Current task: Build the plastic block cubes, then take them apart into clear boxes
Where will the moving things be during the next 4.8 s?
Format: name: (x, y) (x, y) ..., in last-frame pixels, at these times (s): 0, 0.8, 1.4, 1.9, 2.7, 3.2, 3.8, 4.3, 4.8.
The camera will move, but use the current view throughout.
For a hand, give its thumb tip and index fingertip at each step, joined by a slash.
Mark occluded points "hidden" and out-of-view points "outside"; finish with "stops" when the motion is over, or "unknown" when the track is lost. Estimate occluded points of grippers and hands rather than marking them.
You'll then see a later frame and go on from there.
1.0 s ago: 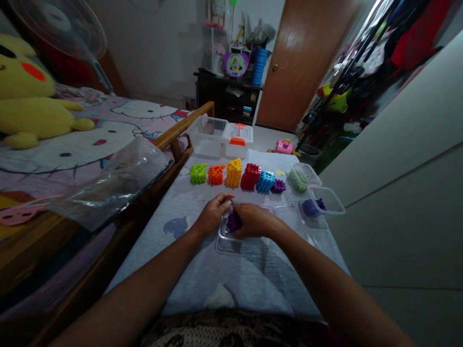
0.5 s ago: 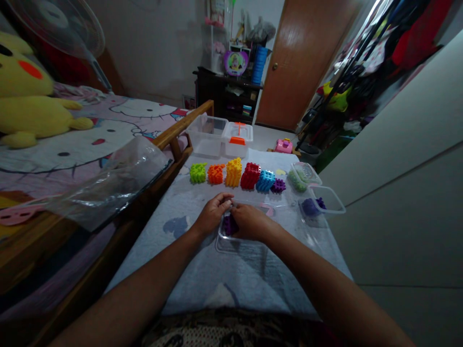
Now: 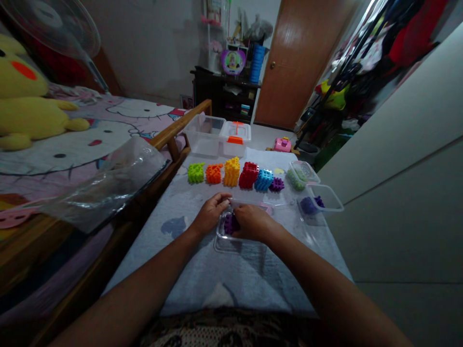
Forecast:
purple waffle block stack: (277, 184) (277, 184) (275, 182) (274, 188) (272, 204) (256, 225) (255, 227) (250, 225) (251, 225)
right hand: (233, 233)/(237, 221) (240, 231)/(240, 214) (275, 187)/(273, 179) unknown

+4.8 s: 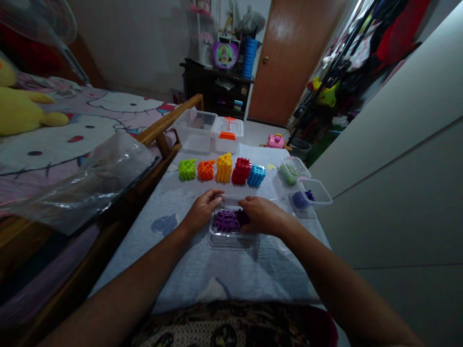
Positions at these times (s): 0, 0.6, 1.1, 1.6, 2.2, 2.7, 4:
clear plastic box lid: (288, 230) (288, 230) (288, 230) (292, 235) (270, 241) (237, 226) (241, 220)
right hand: (243, 227)/(242, 212) (249, 229)/(246, 215) (281, 238)/(290, 218) (279, 238)/(295, 219) (273, 245)/(278, 210) (259, 246)/(248, 206) (266, 214)/(268, 207)

